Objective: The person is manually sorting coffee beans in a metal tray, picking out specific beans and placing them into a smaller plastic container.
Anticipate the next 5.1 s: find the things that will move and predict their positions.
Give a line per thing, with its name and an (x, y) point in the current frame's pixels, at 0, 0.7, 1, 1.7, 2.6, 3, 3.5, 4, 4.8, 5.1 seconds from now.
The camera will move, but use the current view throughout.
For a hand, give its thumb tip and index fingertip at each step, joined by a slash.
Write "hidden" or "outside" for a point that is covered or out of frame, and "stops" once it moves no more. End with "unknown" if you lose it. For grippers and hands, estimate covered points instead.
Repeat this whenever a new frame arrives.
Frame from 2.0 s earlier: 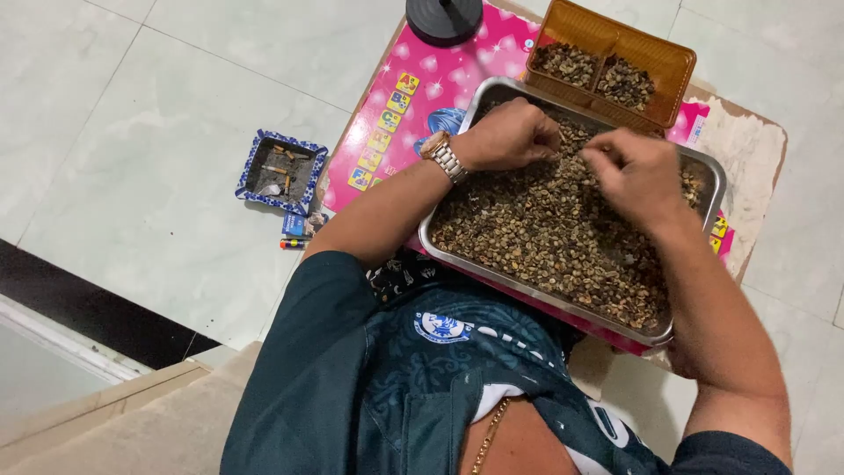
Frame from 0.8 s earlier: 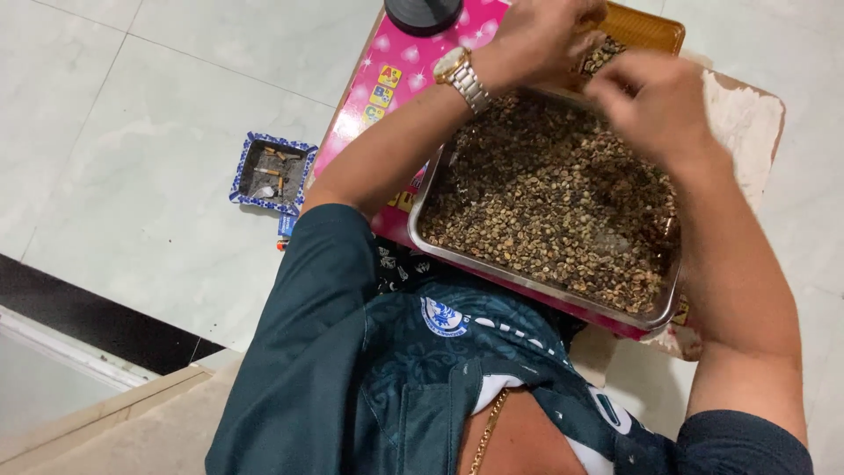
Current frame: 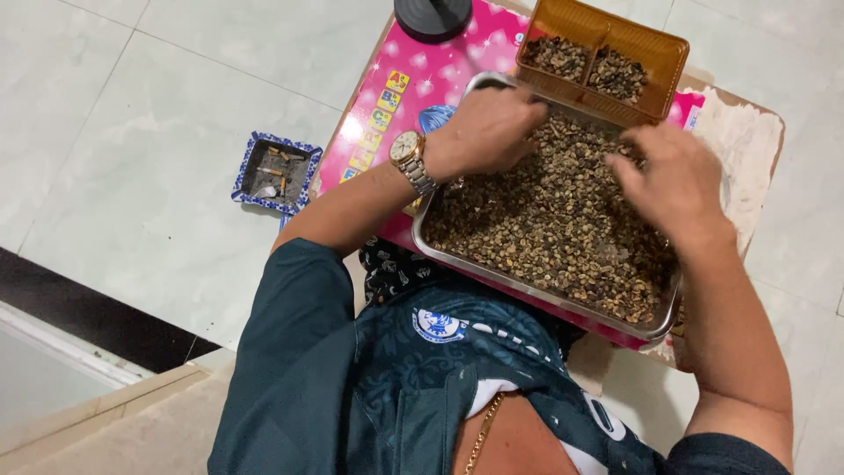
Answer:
left hand: (529, 137)/(521, 123) (554, 150)/(552, 153) (561, 137)/(557, 141) (560, 132)/(549, 142) (551, 149)/(548, 150) (547, 128)/(539, 140) (540, 158)/(543, 155) (556, 127)/(550, 136) (545, 157)/(541, 162) (560, 128)/(552, 130)
right hand: (614, 157)/(626, 137) (581, 151)/(577, 145) (583, 148)/(571, 132) (602, 141)/(582, 133) (590, 141)/(588, 142) (566, 163)/(568, 156) (576, 148)/(574, 150) (564, 159)/(573, 162) (565, 162)/(567, 169) (568, 162)/(564, 159)

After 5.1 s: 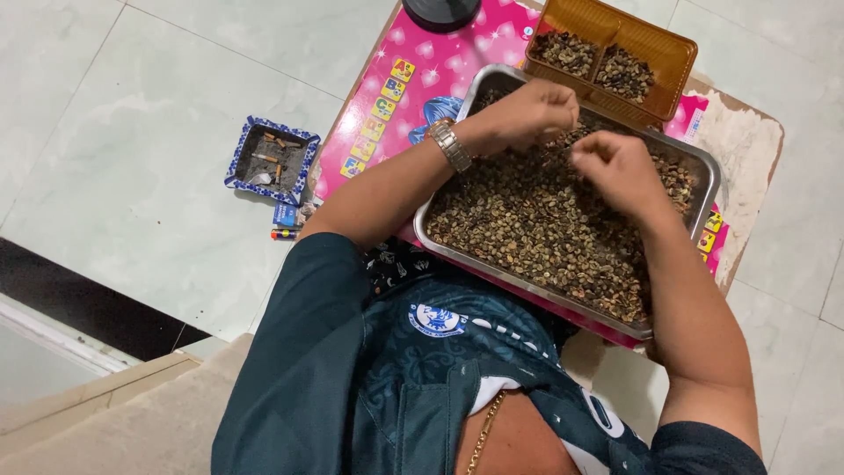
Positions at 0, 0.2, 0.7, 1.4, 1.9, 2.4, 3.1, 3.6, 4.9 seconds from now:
left hand: (572, 127)/(563, 128) (559, 154)/(558, 150) (543, 163)/(541, 167) (658, 71)/(618, 84) (548, 172)/(547, 165) (557, 154)/(554, 153) (541, 153)/(550, 155) (627, 45)/(627, 51) (524, 226)/(526, 219)
right hand: (576, 161)/(572, 158) (564, 185)/(569, 177) (587, 175)/(573, 171) (563, 178)/(566, 173) (568, 168)/(572, 168) (561, 172)/(569, 154) (552, 198)/(557, 196) (567, 168)/(571, 167) (573, 248)/(577, 244)

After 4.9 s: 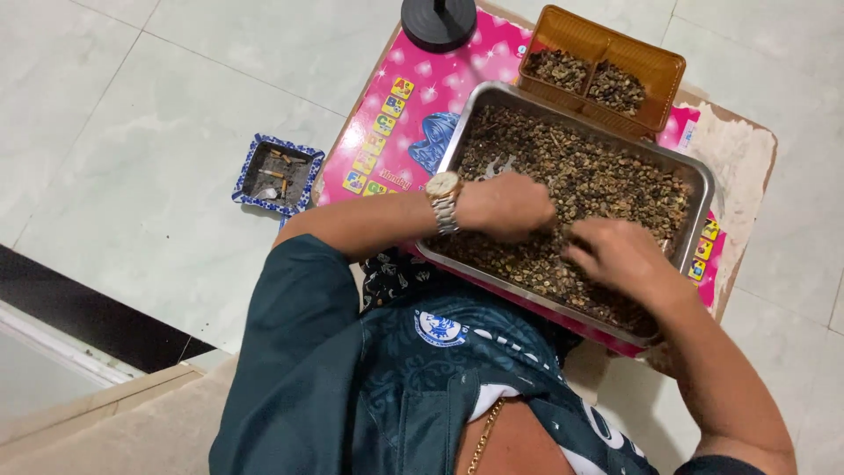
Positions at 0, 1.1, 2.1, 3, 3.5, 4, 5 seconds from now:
left hand: (523, 227)/(525, 221) (556, 145)/(552, 149) (528, 176)/(528, 169) (601, 66)/(598, 76) (542, 168)/(546, 162) (523, 184)/(521, 184) (551, 168)/(554, 163)
right hand: (572, 249)/(576, 245) (579, 157)/(583, 167) (586, 160)/(571, 153) (566, 211)/(570, 186) (571, 193)/(566, 191) (562, 204)/(578, 204) (556, 196)/(583, 207)

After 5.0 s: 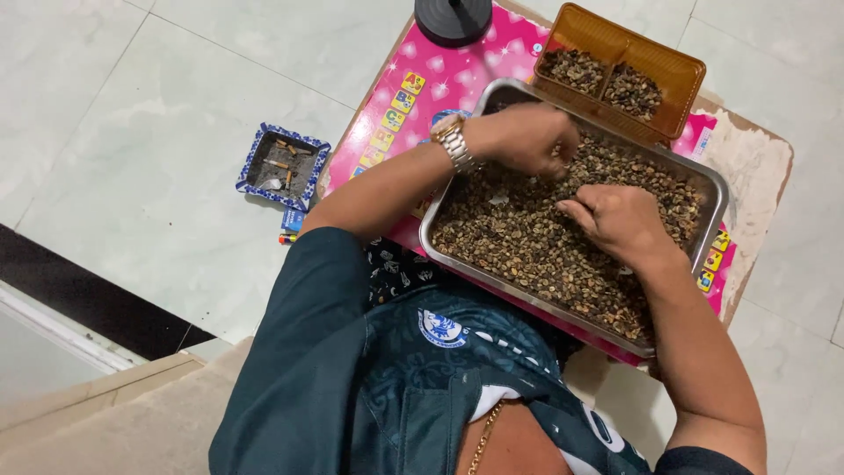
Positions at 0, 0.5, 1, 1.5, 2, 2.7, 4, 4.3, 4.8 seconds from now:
left hand: (560, 174)/(562, 168) (549, 182)/(543, 185) (575, 148)/(564, 155) (591, 71)/(602, 56) (542, 159)/(545, 158) (527, 201)/(530, 195) (543, 184)/(542, 184) (561, 171)/(562, 176) (569, 144)/(569, 153)
right hand: (563, 202)/(589, 214) (578, 186)/(594, 199) (568, 193)/(603, 219) (570, 198)/(599, 213) (595, 153)/(615, 170) (565, 216)/(572, 210) (575, 197)/(573, 186) (579, 183)/(577, 180) (634, 170)/(611, 164)

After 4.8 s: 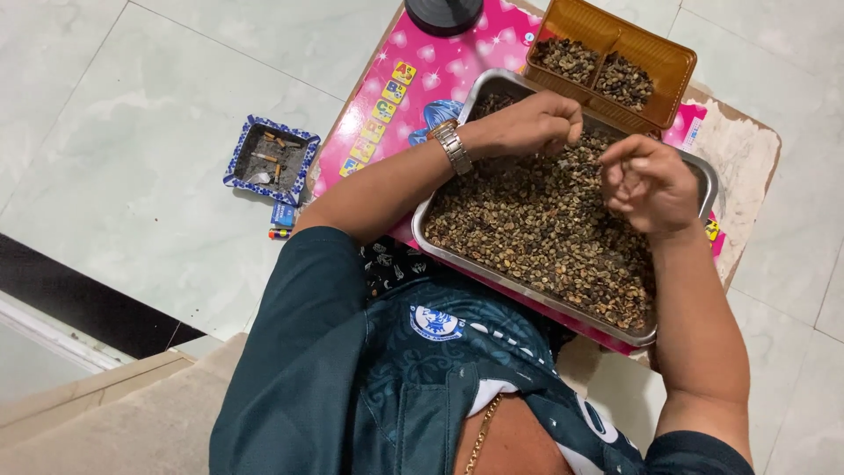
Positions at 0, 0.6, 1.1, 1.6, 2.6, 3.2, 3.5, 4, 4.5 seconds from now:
left hand: (568, 137)/(568, 145) (550, 173)/(546, 173) (581, 146)/(554, 150) (544, 192)/(547, 184) (554, 158)/(557, 170) (568, 164)/(555, 169) (573, 143)/(558, 154) (632, 87)/(610, 90) (594, 138)/(584, 138)
right hand: (633, 162)/(610, 156) (570, 199)/(569, 191) (602, 157)/(596, 176) (568, 198)/(575, 173) (582, 184)/(581, 173) (586, 169)/(592, 191) (593, 162)/(610, 196) (574, 184)/(607, 210) (610, 152)/(627, 190)

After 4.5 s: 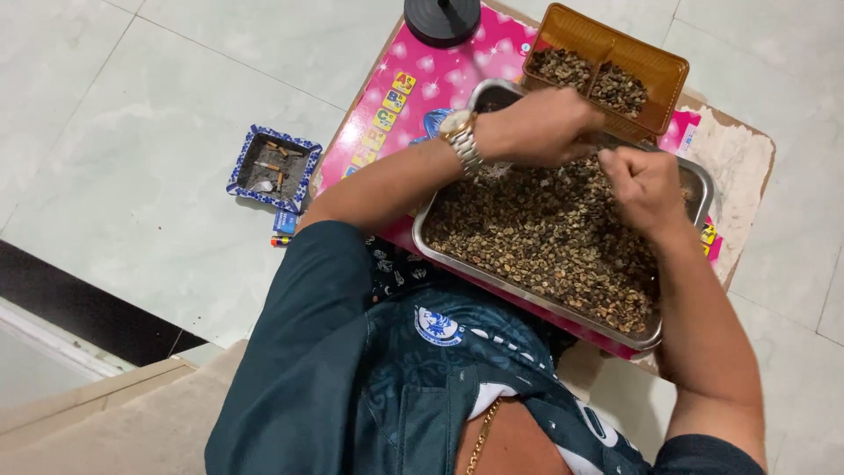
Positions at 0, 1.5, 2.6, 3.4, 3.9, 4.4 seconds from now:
left hand: (589, 143)/(579, 143) (559, 147)/(555, 131) (569, 159)/(570, 155) (556, 149)/(551, 152) (554, 161)/(548, 161) (579, 144)/(570, 143)
right hand: (605, 157)/(623, 194) (593, 170)/(602, 148) (583, 178)/(579, 180) (601, 162)/(601, 167) (594, 169)/(598, 166) (558, 217)/(572, 200)

